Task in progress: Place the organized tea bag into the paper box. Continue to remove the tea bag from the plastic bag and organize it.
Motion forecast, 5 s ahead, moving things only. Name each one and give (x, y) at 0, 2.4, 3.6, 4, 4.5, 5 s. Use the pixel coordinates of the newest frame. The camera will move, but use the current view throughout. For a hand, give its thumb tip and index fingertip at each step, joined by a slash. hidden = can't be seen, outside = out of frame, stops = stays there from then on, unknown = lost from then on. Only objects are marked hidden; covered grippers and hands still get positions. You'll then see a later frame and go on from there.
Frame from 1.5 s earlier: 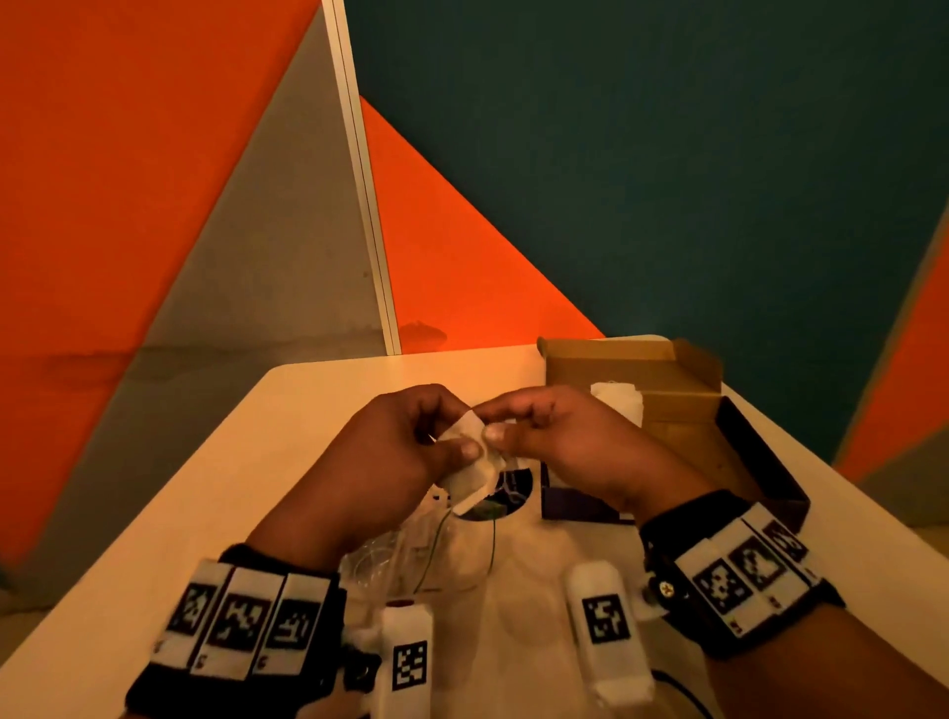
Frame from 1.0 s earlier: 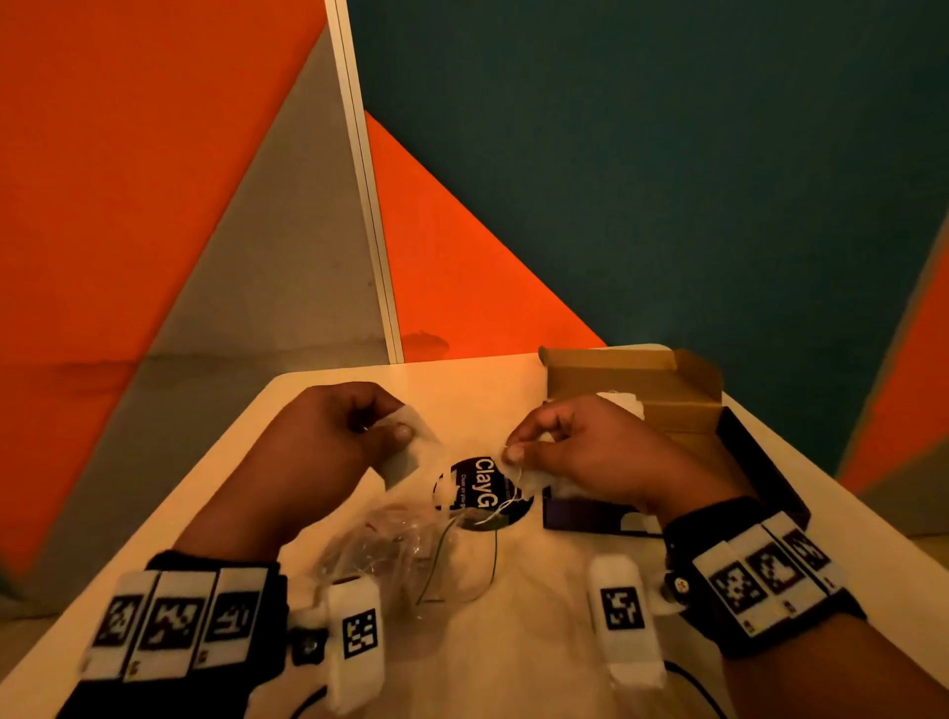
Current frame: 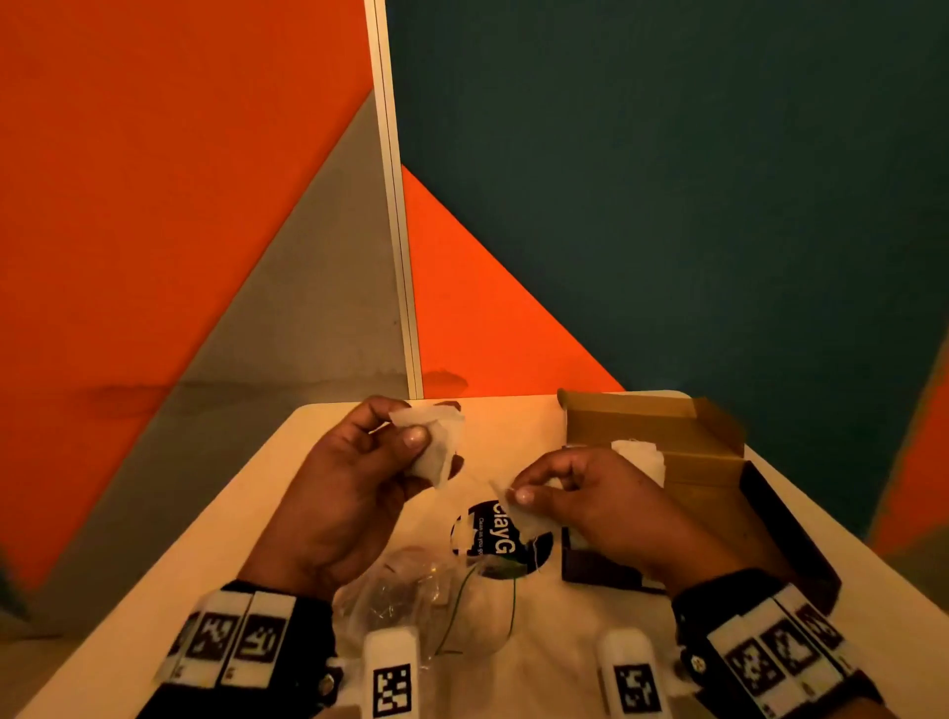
white tea bags: (432, 442) (560, 444) (647, 492) stops
clear plastic zip bag: (430, 605) (458, 605) (452, 607) (450, 600) (423, 612) (419, 618)
left hand: (430, 436)/(419, 424) (428, 679)/(459, 579) (425, 651)/(447, 563) (425, 646)/(446, 563) (403, 658)/(426, 562) (404, 643)/(418, 571)
right hand: (513, 490)/(506, 496) (568, 458)/(570, 438) (647, 496)/(655, 480) (658, 471)/(667, 466) (476, 609)/(457, 595) (465, 604)/(449, 604)

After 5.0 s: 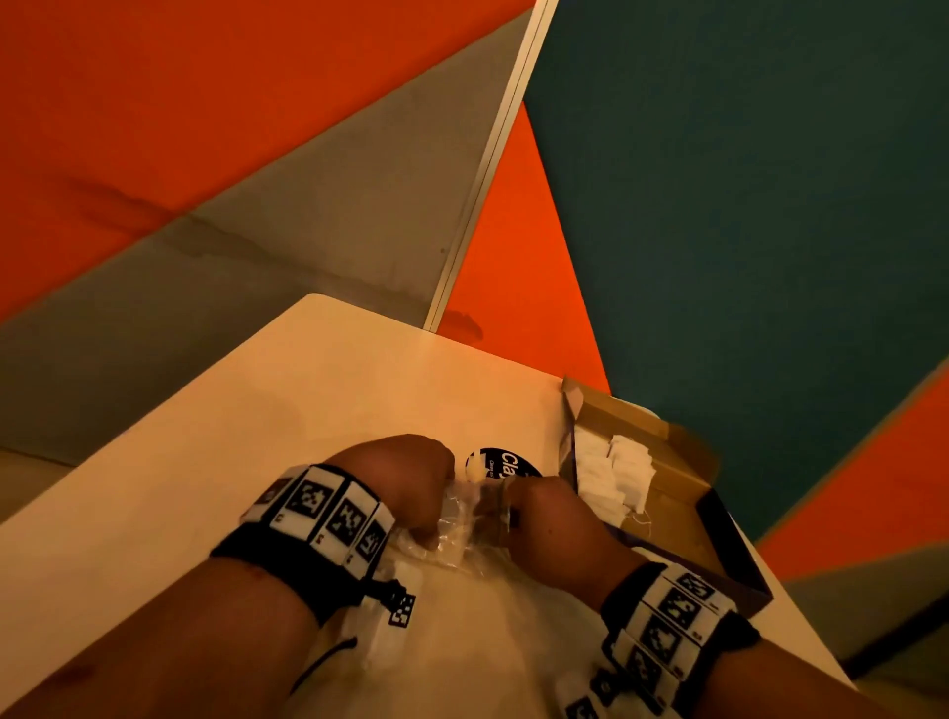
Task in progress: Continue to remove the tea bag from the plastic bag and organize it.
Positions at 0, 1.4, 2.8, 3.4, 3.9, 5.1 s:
white tea bags: (452, 537) (451, 529) (588, 437) (592, 395) (580, 436) (552, 428)
clear plastic zip bag: (463, 526) (451, 527) (497, 521) (557, 495) stops
left hand: (432, 543)/(444, 487) (423, 531)/(428, 490) (516, 485)/(506, 432) (577, 403)/(579, 398) (588, 438)/(596, 426) (551, 412)/(562, 420)
right hand: (488, 528)/(470, 523) (513, 499)/(484, 488) (606, 419)/(607, 413) (613, 404)/(612, 392) (585, 439)/(576, 420) (576, 435)/(566, 431)

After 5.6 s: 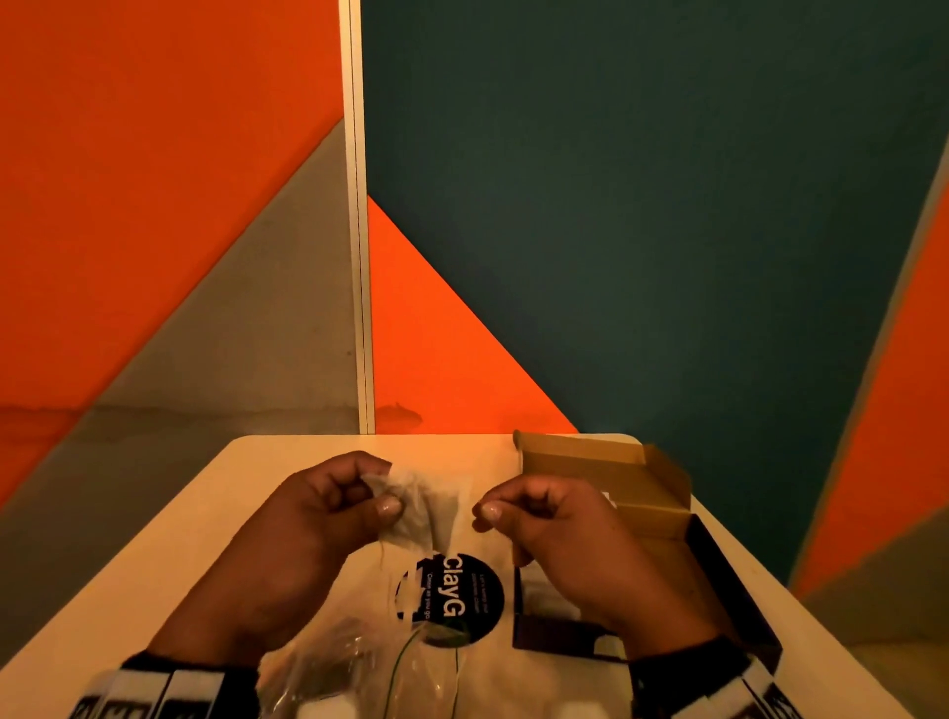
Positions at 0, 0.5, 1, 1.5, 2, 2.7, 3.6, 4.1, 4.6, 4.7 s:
white tea bags: (417, 513) (439, 494) (443, 503) (456, 504) (468, 515) (441, 524) (396, 563) (396, 571) (417, 542) (432, 530)
left hand: (413, 507)/(408, 502) (421, 491)/(432, 468) (424, 497)/(432, 461) (423, 499)/(425, 489) (435, 485)/(405, 460) (434, 504)/(440, 498) (411, 557)/(405, 542) (407, 548)/(414, 557) (408, 541)/(399, 530) (423, 519)/(411, 508)
right hand: (480, 499)/(470, 512) (450, 520)/(450, 524) (479, 479)/(439, 467) (506, 482)/(475, 469) (481, 482)/(471, 488) (469, 506)/(460, 503) (498, 523)/(484, 517) (467, 551)/(461, 562) (472, 530)/(465, 541) (467, 532)/(457, 545)

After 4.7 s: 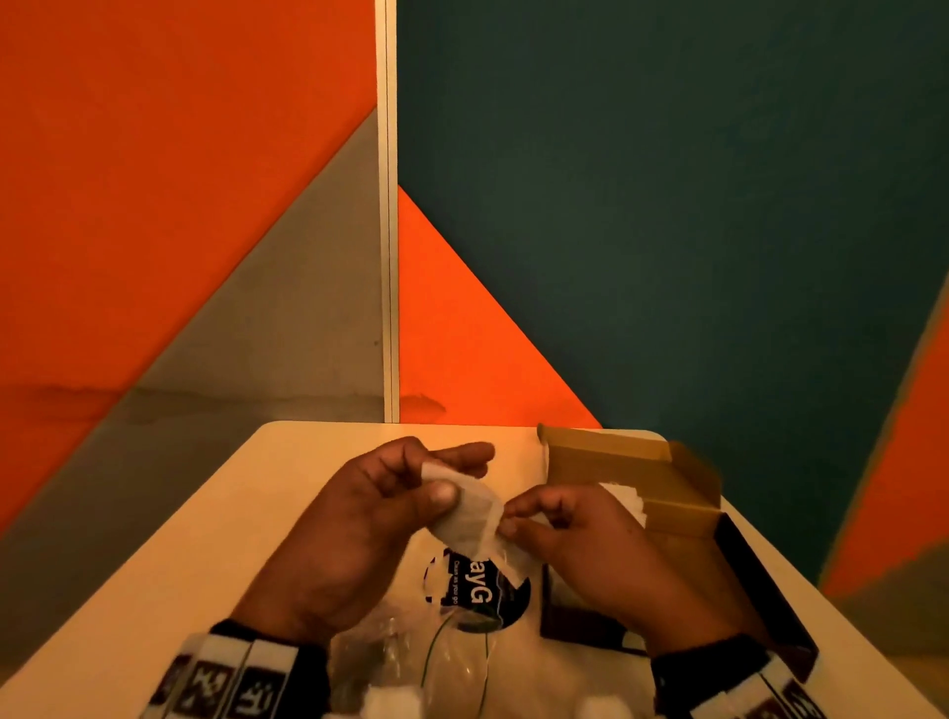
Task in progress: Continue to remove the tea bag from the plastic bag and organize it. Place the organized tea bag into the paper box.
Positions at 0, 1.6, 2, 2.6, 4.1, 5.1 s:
white tea bags: (470, 516) (494, 482) (637, 504) (623, 547) (631, 553) (631, 553)
white tea bags: hidden hidden hidden hidden (463, 577) (456, 535)
clear plastic zip bag: (412, 660) (412, 660) (430, 652) (450, 667) (447, 597) (438, 546)
left hand: (466, 503)/(451, 492) (481, 516)/(461, 430) outside/(352, 674) (420, 706)/(447, 616) (454, 526)/(432, 503) (421, 516)/(418, 481)
right hand: (501, 519)/(491, 532) (501, 496)/(496, 481) (643, 516)/(641, 511) (622, 558)/(636, 544) (457, 576)/(455, 553) (478, 542)/(473, 506)

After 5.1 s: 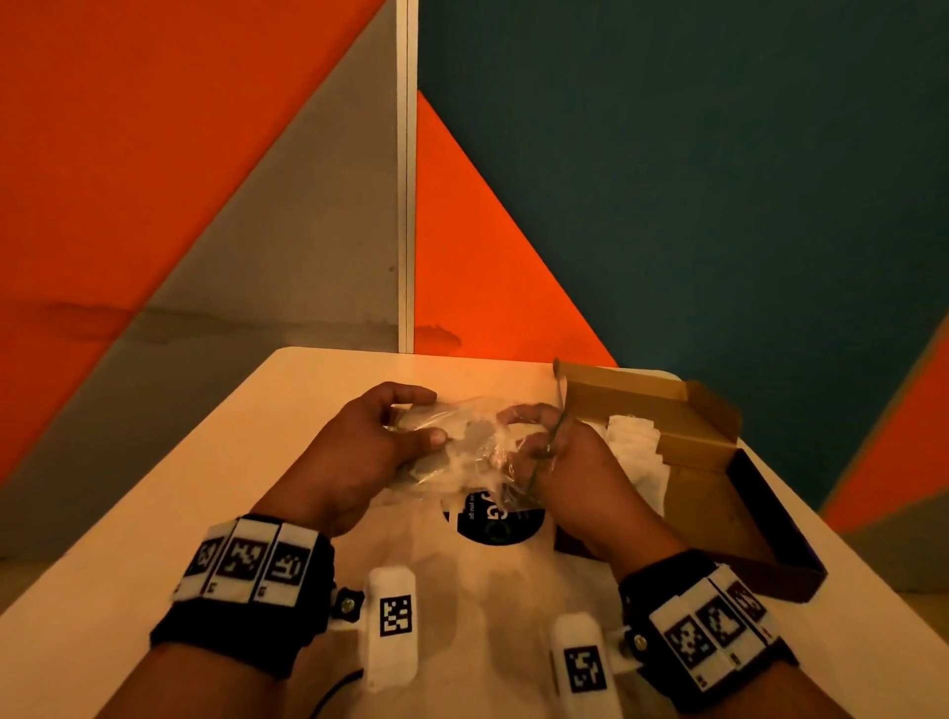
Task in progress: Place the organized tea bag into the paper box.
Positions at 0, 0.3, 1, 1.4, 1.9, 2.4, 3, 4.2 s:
white tea bags: (477, 452) (487, 447) (540, 419) (540, 424) (508, 434) (499, 407) (493, 426) (498, 442)
clear plastic zip bag: (472, 449) (466, 439) (418, 446) (391, 481) (431, 495) stops
left hand: (443, 432)/(440, 399) (427, 426)/(423, 392) (373, 438)/(374, 423) (369, 449)/(352, 444) (500, 437)/(489, 399) (464, 410)/(446, 396) (475, 395)/(485, 416) (482, 420)/(478, 457)
right hand: (499, 460)/(495, 425) (518, 449)/(512, 428) (557, 414)/(563, 394) (553, 412)/(565, 383) (508, 419)/(522, 398) (536, 414)/(545, 383) (508, 410)/(499, 414) (592, 395)/(589, 384)

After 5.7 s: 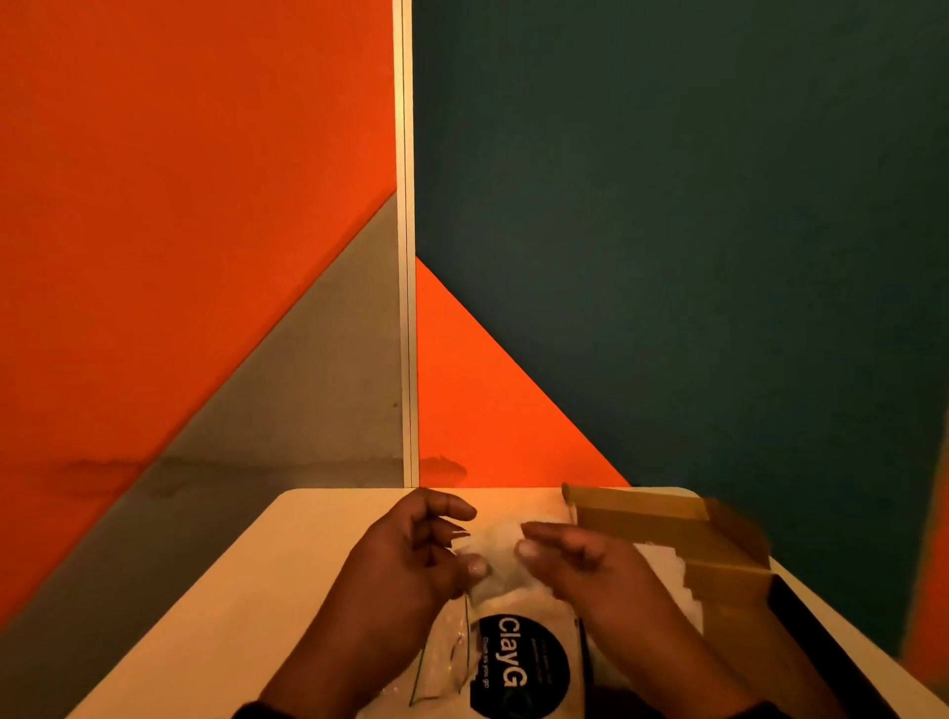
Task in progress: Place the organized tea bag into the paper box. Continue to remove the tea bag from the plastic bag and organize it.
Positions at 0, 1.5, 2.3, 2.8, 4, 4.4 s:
white tea bags: (500, 560) (487, 577) (501, 577) (504, 538) (665, 562) (678, 634)
left hand: (483, 576)/(481, 526) (488, 562)/(496, 559) (492, 585)/(468, 560) (488, 538)/(491, 511) (432, 658)/(413, 600) (436, 667)/(414, 613)
right hand: (513, 546)/(504, 535) (489, 580)/(485, 587) (531, 559)/(524, 570) (520, 536)/(526, 489) (674, 583)/(672, 545) (695, 665)/(687, 623)

